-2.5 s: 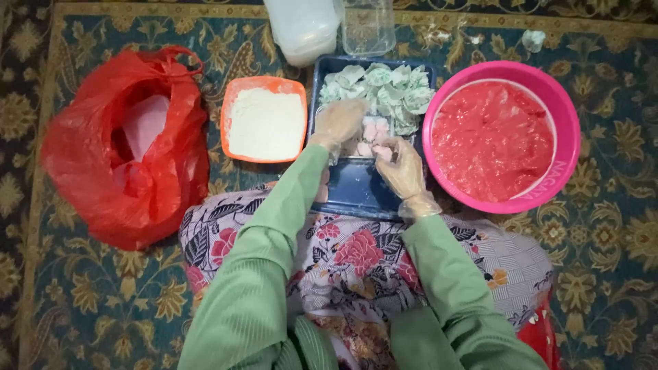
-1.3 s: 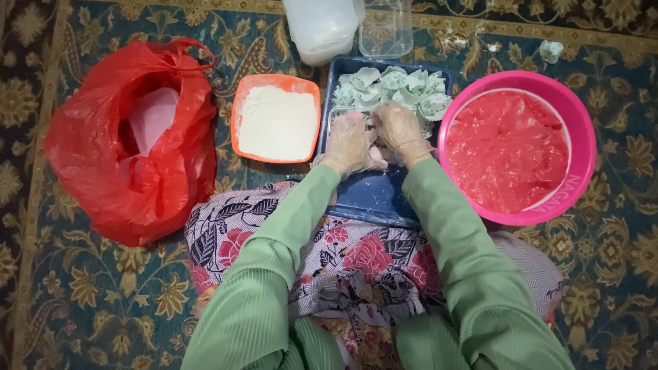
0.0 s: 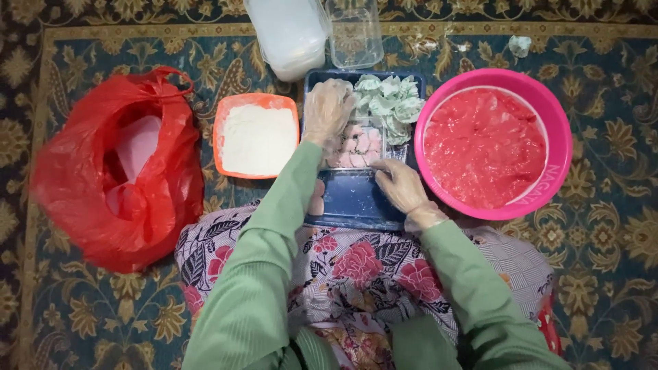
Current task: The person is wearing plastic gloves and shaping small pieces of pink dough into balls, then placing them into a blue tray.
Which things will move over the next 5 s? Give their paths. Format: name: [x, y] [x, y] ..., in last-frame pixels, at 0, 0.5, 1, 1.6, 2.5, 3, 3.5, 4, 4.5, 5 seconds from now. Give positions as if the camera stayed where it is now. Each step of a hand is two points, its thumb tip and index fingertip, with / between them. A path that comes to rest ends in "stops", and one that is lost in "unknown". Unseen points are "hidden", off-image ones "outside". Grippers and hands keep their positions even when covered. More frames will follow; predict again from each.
pink dough ball: [319, 188] [319, 188] [319, 188] [315, 192] [309, 199] [334, 198] [364, 197] [361, 203] [358, 209] [376, 183]
pale green paper cup: hidden hidden [347, 95] [360, 183] [297, 190] [299, 193] [343, 193] [355, 202] [357, 213] [373, 185]
left hand: [356, 97]/[347, 96] [348, 104]/[342, 108] [337, 98]/[332, 106] [359, 197]/[346, 182] [289, 187]/[292, 173] [290, 190]/[293, 173] [340, 187]/[337, 179] [344, 183]/[358, 180] [346, 176]/[376, 187] [372, 157]/[382, 178]
right hand: [377, 174]/[372, 166] [373, 174]/[369, 166] [376, 161]/[372, 159] [371, 179]/[373, 176] [317, 195]/[313, 189] [316, 197]/[318, 192] [356, 195]/[361, 184] [359, 205]/[359, 196] [354, 231]/[355, 196] [370, 190]/[372, 174]

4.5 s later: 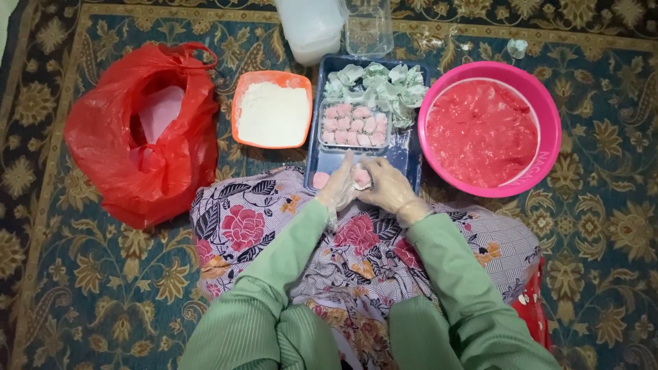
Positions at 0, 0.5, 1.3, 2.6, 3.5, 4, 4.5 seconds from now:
pink dough ball: [362, 177] [380, 156] [392, 143] hidden hidden hidden hidden
pale green paper cup: [361, 183] [376, 160] [386, 140] hidden hidden hidden hidden
left hand: [353, 147]/[379, 162] [378, 129]/[385, 154] [374, 119]/[370, 121] [376, 154]/[370, 124] [372, 152]/[372, 113] [347, 77]/[347, 82] [352, 74]/[351, 78]
right hand: [357, 198]/[360, 167] [374, 164]/[376, 150] [387, 154]/[388, 138] [377, 113]/[374, 104] [378, 110]/[374, 113] [384, 159]/[382, 148] [374, 154]/[376, 147]

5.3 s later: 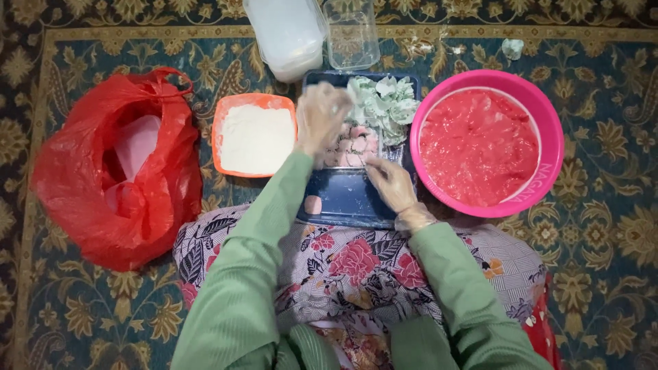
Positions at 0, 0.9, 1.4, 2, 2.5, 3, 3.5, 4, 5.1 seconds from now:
pink dough ball: [313, 205] [313, 205] [313, 205] [313, 205] [323, 200] [318, 196] [373, 180] [355, 188] [357, 184]
pale green paper cup: [337, 103] [354, 183] [353, 185] [300, 180] [305, 181] [297, 185] [340, 189] [350, 192] [356, 188]
left hand: [350, 104]/[341, 102] [357, 191]/[348, 164] [346, 182]/[349, 175] [302, 183]/[300, 166] [303, 181]/[302, 170] [303, 184]/[303, 169] [337, 185]/[340, 172] [344, 174]/[358, 169] [330, 170]/[355, 165]
right hand: [368, 169]/[367, 160] [360, 181]/[364, 185] [359, 180]/[364, 182] [311, 206]/[314, 193] [320, 201]/[324, 196] [313, 201]/[316, 190] [362, 183]/[369, 178] [353, 193]/[352, 179] [355, 194]/[352, 171]

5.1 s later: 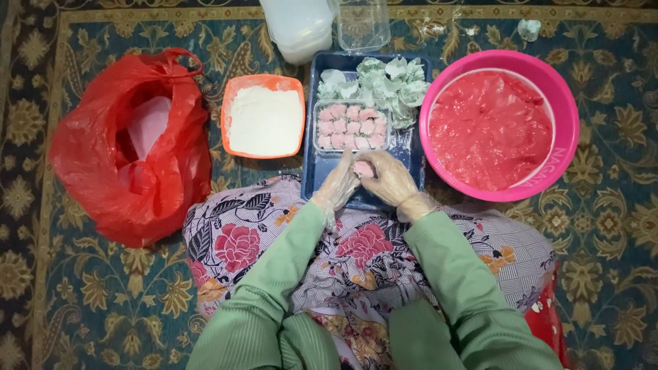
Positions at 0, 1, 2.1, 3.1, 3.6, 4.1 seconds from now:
pink dough ball: [362, 169] [375, 160] [390, 145] hidden hidden hidden
pale green paper cup: [360, 173] [369, 161] [385, 143] hidden hidden hidden
left hand: [335, 155]/[360, 150] [384, 118]/[384, 113] [377, 117]/[373, 120] [372, 156]/[373, 129] [371, 162]/[375, 122] [375, 161]/[374, 126]
right hand: [359, 178]/[356, 155] [374, 164]/[373, 151] [385, 149]/[389, 141] [380, 118]/[381, 113] [380, 112]/[386, 116] [379, 115]/[388, 116]

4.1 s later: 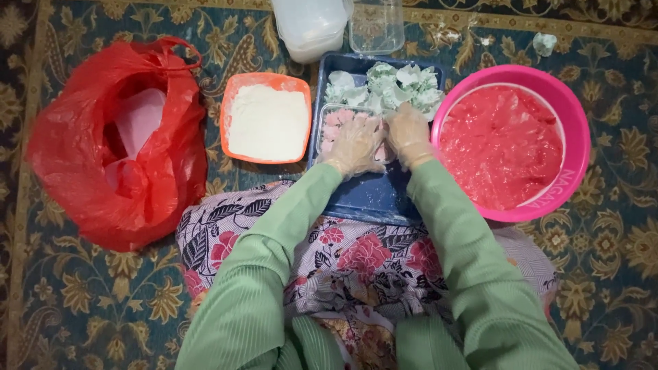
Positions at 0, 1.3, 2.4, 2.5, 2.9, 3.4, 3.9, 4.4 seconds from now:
clear plastic lid: hidden hidden [306, 5] [306, 6] [302, 11] [358, 147] [361, 138] [360, 136]
left hand: [381, 170]/[382, 134] [358, 165]/[358, 165] [281, 44]/[286, 47] [276, 42]/[277, 46] [270, 37]/[278, 37] [338, 113]/[339, 110] [328, 100]/[327, 101] [326, 92]/[326, 101]
right hand: [385, 121]/[395, 123] [396, 154]/[395, 152] [388, 169]/[389, 164] [386, 169]/[388, 164] [389, 169]/[387, 164] [401, 166]/[402, 155] [398, 161]/[400, 150] [388, 163]/[392, 161]

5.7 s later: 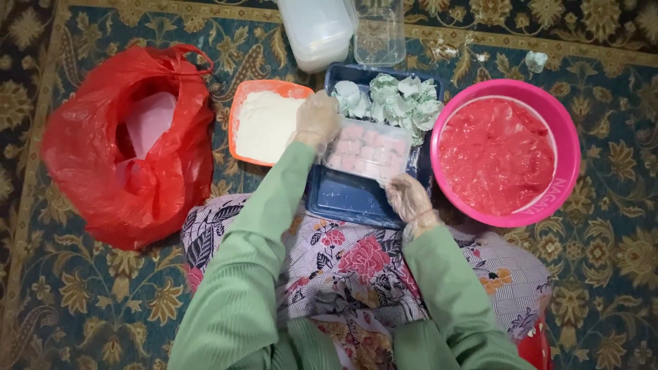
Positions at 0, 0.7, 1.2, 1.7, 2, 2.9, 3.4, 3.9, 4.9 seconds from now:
clear plastic box of pink dough balls: [367, 151] [375, 157] [375, 156] [404, 85] [438, 21] [435, 27] [425, 22] [440, 16] [440, 16]
clear plastic lid: [367, 149] [375, 155] [375, 154] [403, 84] [438, 20] [435, 25] [425, 21] [440, 14] [440, 14]
left hand: [336, 115]/[332, 109] [342, 133]/[341, 132] [340, 134]/[341, 130] [322, 154]/[343, 153] [329, 162]/[351, 163] [330, 156]/[349, 158] [328, 159]/[346, 161] [328, 160]/[346, 161] [318, 148]/[336, 147]
right hand: [392, 175]/[391, 180] [407, 171]/[397, 164] [416, 155]/[404, 142] [457, 81]/[422, 72] [469, 36]/[452, 30] [448, 34]/[436, 28] [419, 33]/[418, 4] [396, 57]/[394, 53] [496, 134]/[497, 111]

